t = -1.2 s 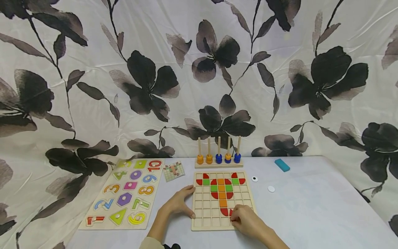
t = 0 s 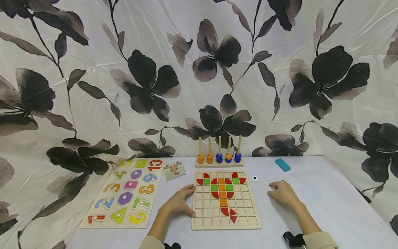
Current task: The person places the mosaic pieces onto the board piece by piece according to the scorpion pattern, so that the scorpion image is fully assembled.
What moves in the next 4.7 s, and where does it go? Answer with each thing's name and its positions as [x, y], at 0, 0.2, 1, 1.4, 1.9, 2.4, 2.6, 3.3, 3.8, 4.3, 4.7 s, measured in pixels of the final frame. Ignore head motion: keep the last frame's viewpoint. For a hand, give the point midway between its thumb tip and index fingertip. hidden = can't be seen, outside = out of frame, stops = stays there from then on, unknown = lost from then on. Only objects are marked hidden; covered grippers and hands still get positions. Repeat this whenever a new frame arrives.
round white eye piece: [272, 189] [272, 189] [243, 169] [231, 168] [227, 174] stops
round white eye piece: [255, 178] [255, 178] [255, 178] [255, 178] [255, 178] [255, 178] [255, 178] [255, 178] [255, 179] [248, 176] [220, 170]
right hand: [262, 187] [262, 189] [237, 167] [223, 165] [221, 172] [221, 174] [221, 174] [248, 174] [247, 179] [239, 177] [212, 171]

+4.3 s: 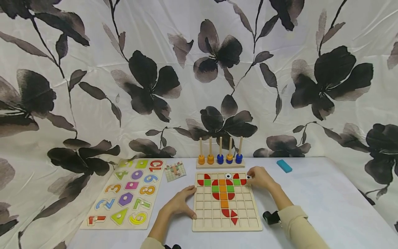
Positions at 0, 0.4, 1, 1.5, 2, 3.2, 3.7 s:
round white eye piece: [249, 177] [221, 171] [214, 175] stops
right hand: [241, 178] [213, 172] [207, 175] [218, 173] [240, 200] [227, 223] [223, 222]

